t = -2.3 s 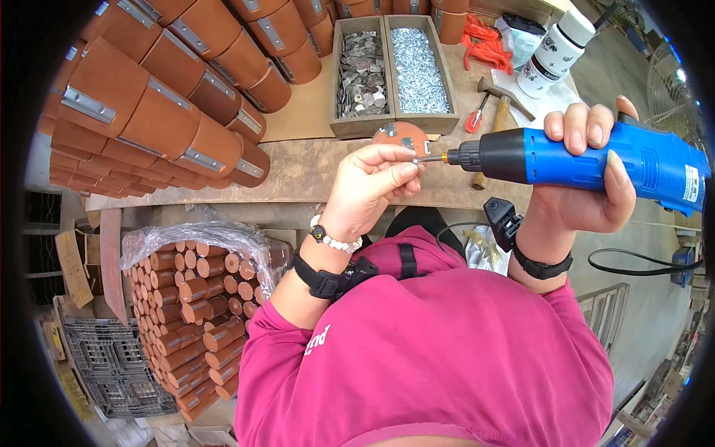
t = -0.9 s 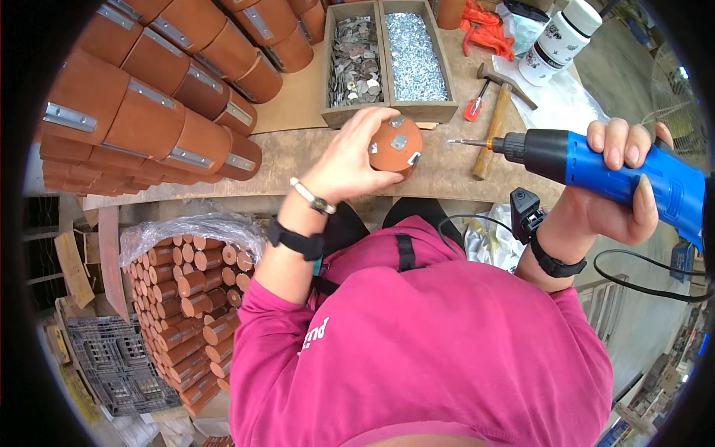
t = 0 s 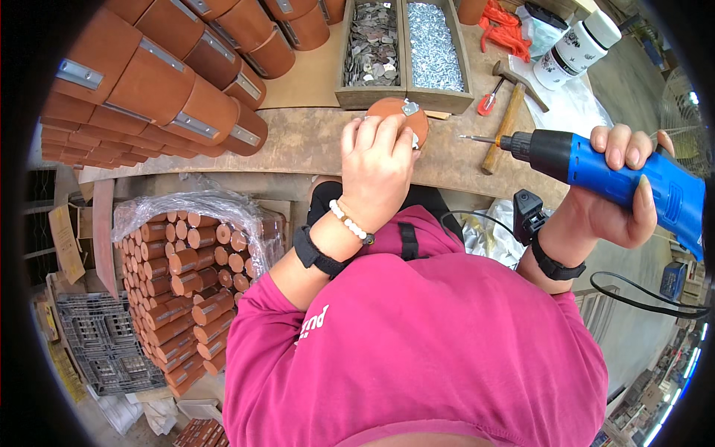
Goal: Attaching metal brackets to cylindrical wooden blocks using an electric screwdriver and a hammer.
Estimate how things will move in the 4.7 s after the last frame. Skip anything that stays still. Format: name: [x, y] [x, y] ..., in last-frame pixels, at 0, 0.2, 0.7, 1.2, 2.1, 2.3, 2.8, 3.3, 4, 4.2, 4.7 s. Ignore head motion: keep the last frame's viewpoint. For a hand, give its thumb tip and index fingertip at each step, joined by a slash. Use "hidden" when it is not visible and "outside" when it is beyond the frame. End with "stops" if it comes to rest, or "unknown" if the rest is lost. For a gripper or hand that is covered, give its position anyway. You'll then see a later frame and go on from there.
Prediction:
blue electric screwdriver: [606, 171] [603, 169] [600, 166] [589, 155] [558, 123] [548, 111] [520, 95] [511, 87] [480, 69] [473, 64] [471, 47]
small metal screw: [465, 137] [464, 137] [465, 137] [454, 136] [406, 140] [404, 137] [396, 135] hidden hidden hidden hidden
right hand: [647, 203]/[665, 131] [645, 202]/[664, 129] [643, 196]/[661, 126] [635, 181]/[649, 110] [565, 139]/[575, 50] [538, 123]/[550, 37] [502, 117]/[516, 25] [498, 111]/[511, 18] [467, 106]/[479, 18] [461, 101]/[471, 14] [452, 85]/[460, 10]

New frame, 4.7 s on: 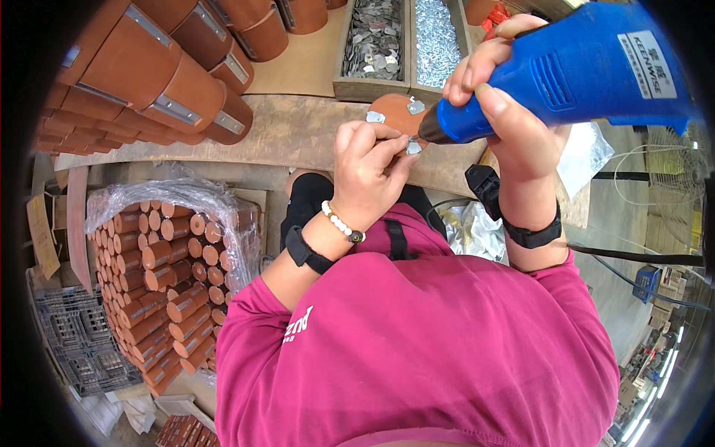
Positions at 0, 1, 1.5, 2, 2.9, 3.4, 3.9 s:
blue electric screwdriver: [547, 80] [550, 75] [590, 125] [570, 161] [555, 156] stops
left hand: [407, 157]/[406, 141] [404, 157]/[405, 143] [406, 160]/[381, 108] [401, 157]/[373, 112] [401, 160]/[372, 111] [395, 158]/[368, 112] [394, 162]/[380, 117]
right hand: [487, 98]/[501, 20] [501, 103]/[496, 13] [593, 113]/[591, 83] [570, 145]/[576, 150] [490, 131]/[493, 111] [404, 105]/[413, 106] [401, 101]/[405, 108]

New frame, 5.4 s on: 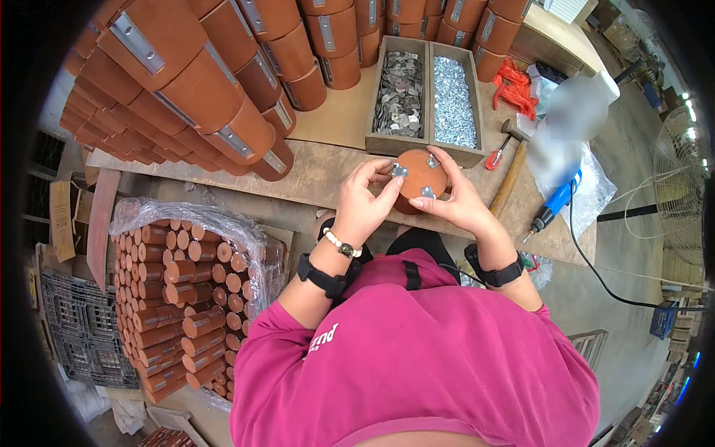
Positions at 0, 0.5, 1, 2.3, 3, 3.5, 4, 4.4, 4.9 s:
cylindrical wooden block with brackets: [419, 179] [416, 171] [433, 184] [419, 179] [418, 180] [447, 64] hidden hidden hidden
left hand: [397, 180]/[391, 162] [394, 166]/[388, 160] [446, 201]/[439, 153] [427, 210]/[401, 142] [404, 208]/[376, 145] [347, 179]/[339, 162] [344, 174]/[340, 167] stops
right hand: [415, 203]/[431, 151] [411, 196]/[428, 141] [460, 170]/[479, 125] [452, 193]/[459, 161] [415, 206]/[437, 149] [463, 104]/[478, 8] unknown

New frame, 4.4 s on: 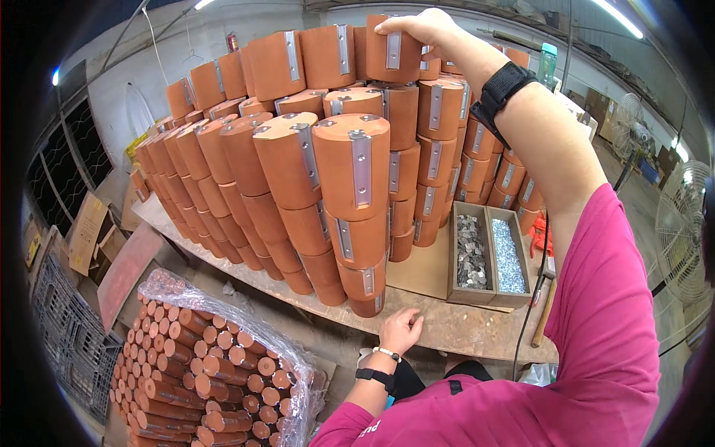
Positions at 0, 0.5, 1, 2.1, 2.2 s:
cylindrical wooden block with brackets: [393, 49] [381, 58] [387, 55] hidden hidden
left hand: [420, 319]/[416, 312] [421, 319]/[417, 314] [420, 317]/[417, 312] [290, 422]/[278, 422] [281, 423]/[270, 425]
right hand: [378, 33]/[401, 32] [371, 40]/[398, 41] [384, 43]/[419, 30] [434, 354]/[416, 336] [434, 354]/[416, 335]

